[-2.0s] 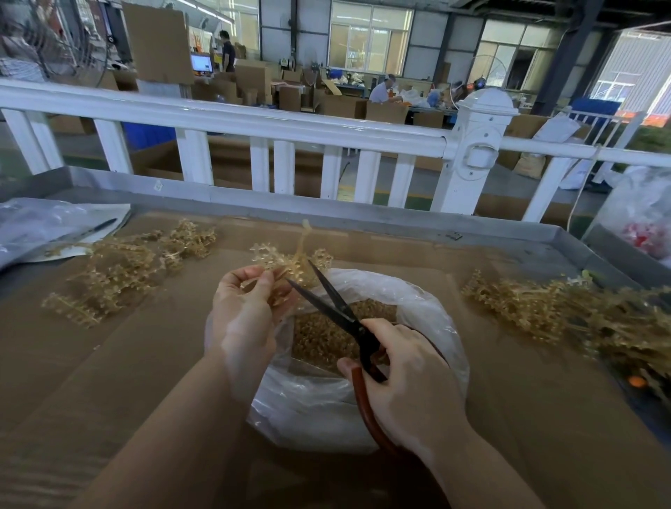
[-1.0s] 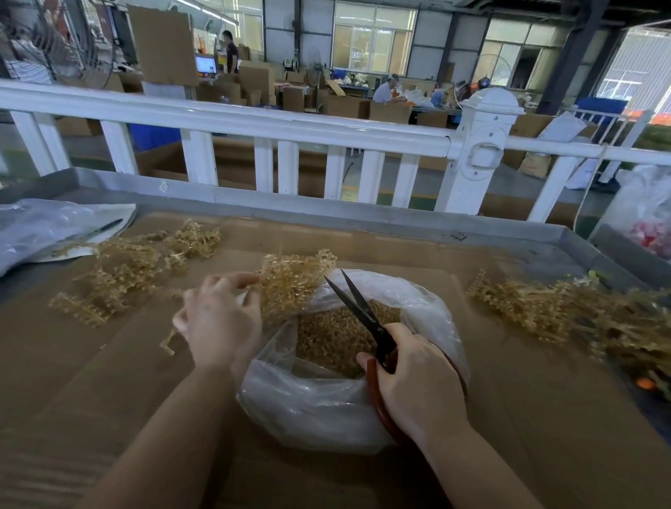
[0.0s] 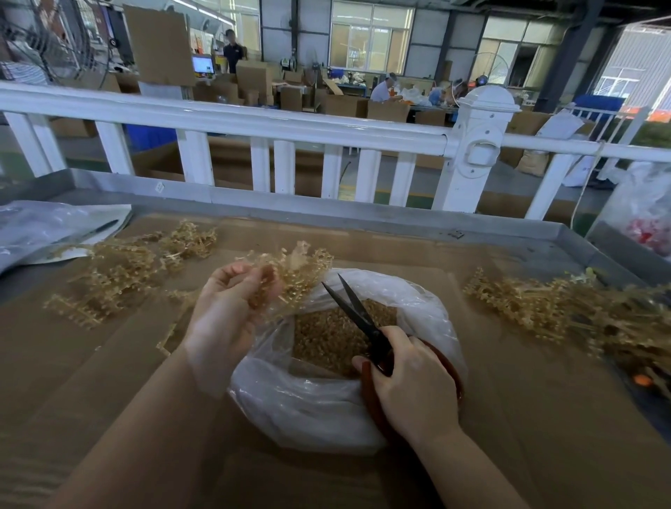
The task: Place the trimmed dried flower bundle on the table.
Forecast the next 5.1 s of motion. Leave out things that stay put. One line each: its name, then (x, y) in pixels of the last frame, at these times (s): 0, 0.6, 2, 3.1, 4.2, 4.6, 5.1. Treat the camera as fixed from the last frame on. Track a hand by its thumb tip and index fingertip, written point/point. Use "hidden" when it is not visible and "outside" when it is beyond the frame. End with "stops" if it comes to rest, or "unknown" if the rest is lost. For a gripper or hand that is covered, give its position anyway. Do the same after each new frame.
red-handled scissors: (379, 342) (388, 338) (382, 323) (418, 304) (405, 313) (400, 315) (388, 341)
branched dried flower sprig: (289, 276) (340, 320) (340, 320) (355, 327) (351, 329) (344, 331) (321, 317)
left hand: (259, 270)/(249, 267) (332, 323)/(329, 321) (343, 324)/(339, 312) (349, 367)/(344, 307) (367, 332)/(357, 317) (347, 307)/(344, 304) (323, 298)/(322, 292)
right hand: (351, 352)/(369, 329) (362, 343)/(377, 332) (359, 328)/(359, 307) (382, 316)/(391, 288) (374, 321)/(383, 292) (365, 316)/(375, 299) (355, 346)/(374, 352)

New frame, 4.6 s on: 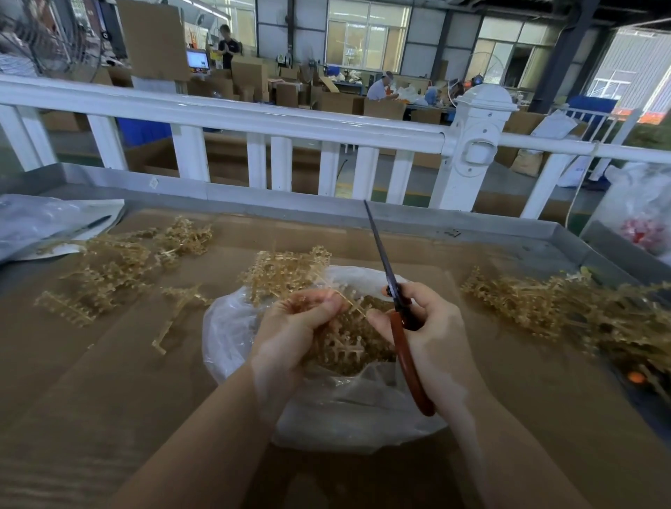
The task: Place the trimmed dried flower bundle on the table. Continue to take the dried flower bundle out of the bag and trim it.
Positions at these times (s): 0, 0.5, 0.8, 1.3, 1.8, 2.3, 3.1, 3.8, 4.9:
red-handled scissors: (401, 312) (389, 338) (384, 340) (384, 340) (384, 347) (376, 346) (374, 356) (379, 344) (379, 337)
branched dried flower sprig: (344, 327) (321, 313) (320, 316) (326, 325) (327, 330) (325, 339) (319, 348) (332, 338) (335, 332)
left hand: (347, 304)/(343, 300) (323, 294)/(321, 288) (325, 295)/(322, 296) (329, 306)/(326, 302) (330, 308)/(323, 301) (334, 317)/(327, 306) (330, 330)/(326, 321) (339, 315)/(335, 305) (339, 304)/(332, 294)
right hand: (365, 312)/(376, 295) (355, 343)/(374, 349) (352, 347)/(375, 350) (351, 344)/(379, 354) (350, 353)/(379, 363) (343, 347)/(367, 358) (355, 362)/(361, 361) (355, 346)/(374, 357) (360, 336)/(366, 339)

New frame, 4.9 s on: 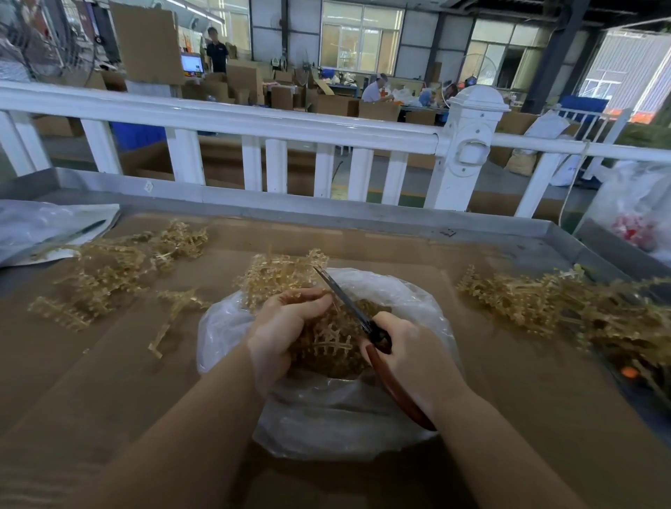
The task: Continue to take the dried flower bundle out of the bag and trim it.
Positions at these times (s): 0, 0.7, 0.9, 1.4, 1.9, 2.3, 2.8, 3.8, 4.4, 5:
red-handled scissors: (375, 336) (371, 335) (371, 335) (372, 339) (370, 336) (369, 337) (367, 336) (368, 336) (394, 301) (391, 304)
branched dried flower sprig: (331, 332) (330, 342) (330, 342) (328, 341) (324, 345) (323, 346) (325, 347) (325, 349) (348, 318) (346, 318)
left hand: (335, 303)/(328, 294) (340, 315)/(340, 308) (338, 317)/(337, 310) (328, 297)/(326, 298) (332, 307)/(327, 304) (333, 307)/(329, 306) (334, 306)/(331, 308) (335, 310)/(333, 312) (351, 339)/(346, 293) (347, 323)/(346, 318)
right hand: (356, 335)/(362, 338) (344, 334)/(359, 337) (345, 333)/(359, 338) (349, 338)/(358, 339) (342, 339)/(357, 335) (342, 337)/(360, 342) (342, 338)/(360, 342) (342, 340)/(361, 341) (371, 310)/(372, 292) (369, 309)/(368, 291)

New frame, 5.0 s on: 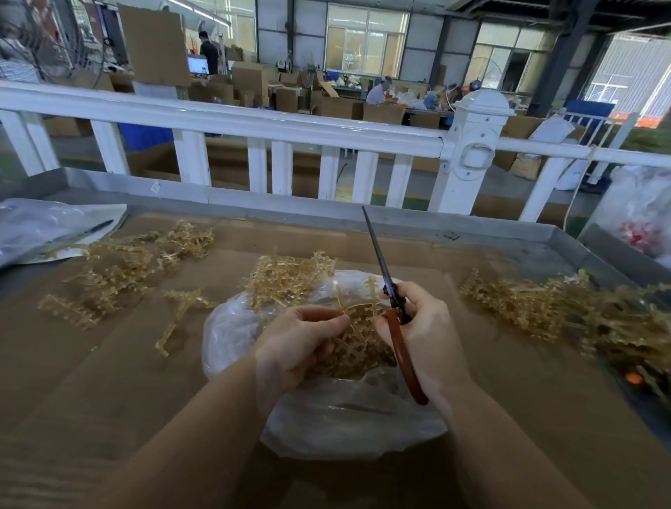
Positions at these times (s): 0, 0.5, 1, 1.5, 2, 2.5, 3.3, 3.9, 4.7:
red-handled scissors: (395, 306) (374, 333) (375, 336) (379, 339) (380, 346) (382, 348) (384, 353) (385, 352) (379, 349)
branched dried flower sprig: (350, 320) (319, 288) (307, 279) (302, 274) (307, 279) (302, 284) (310, 287) (315, 289) (321, 296)
left hand: (351, 325)/(349, 320) (319, 290)/(318, 292) (312, 291)/(309, 294) (308, 288)/(302, 290) (319, 302)/(302, 297) (331, 314)/(313, 305) (339, 324)/(324, 309) (336, 326)/(321, 311) (336, 330)/(325, 311)
right hand: (373, 311)/(373, 293) (344, 332)/(358, 327) (346, 344)/(358, 334) (350, 347)/(369, 347) (349, 352)/(374, 357) (350, 351)/(372, 360) (353, 356)/(380, 367) (353, 357)/(378, 366) (345, 353)/(373, 363)

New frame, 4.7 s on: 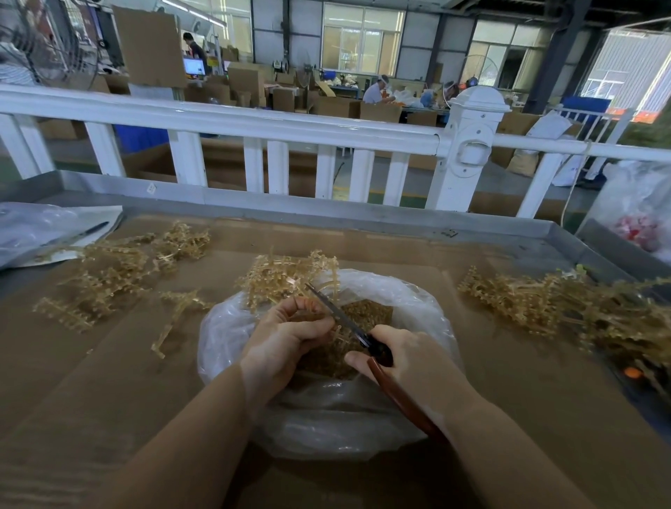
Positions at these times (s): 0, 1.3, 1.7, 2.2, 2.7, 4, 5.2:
red-handled scissors: (375, 348) (368, 345) (369, 342) (377, 350) (387, 355) (388, 354) (383, 361)
branched dried flower sprig: (317, 296) (328, 310) (331, 306) (324, 298) (313, 287) (312, 290) (310, 294)
left hand: (332, 330)/(322, 311) (327, 322)/(334, 317) (327, 316)/(330, 306) (321, 312)/(318, 304) (319, 304)/(317, 305) (320, 310)/(320, 304) (320, 310)/(317, 304)
right hand: (341, 353)/(369, 362) (335, 350)/(361, 355) (336, 348)/(359, 351) (344, 357)/(368, 357) (361, 366)/(371, 356) (373, 362)/(380, 354) (351, 366)/(374, 377)

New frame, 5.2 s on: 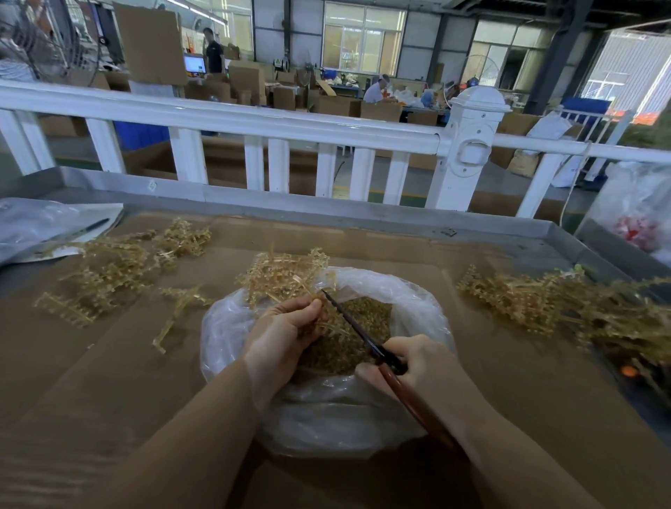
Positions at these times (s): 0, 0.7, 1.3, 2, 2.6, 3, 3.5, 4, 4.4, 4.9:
red-handled scissors: (384, 357) (380, 349) (378, 351) (384, 345) (373, 347) (367, 342) (360, 342) (357, 339) (358, 341) (367, 336)
branched dried flower sprig: (311, 290) (310, 291) (311, 292) (337, 316) (333, 325) (331, 327) (328, 330) (325, 333) (326, 333) (331, 326)
right hand: (352, 361)/(375, 372) (356, 365)/(379, 354) (353, 361)/(373, 352) (350, 349)/(380, 359) (341, 352)/(363, 351) (334, 346)/(359, 343) (330, 350)/(353, 341) (327, 339)/(354, 342) (329, 342)/(355, 346) (343, 337)/(357, 337)

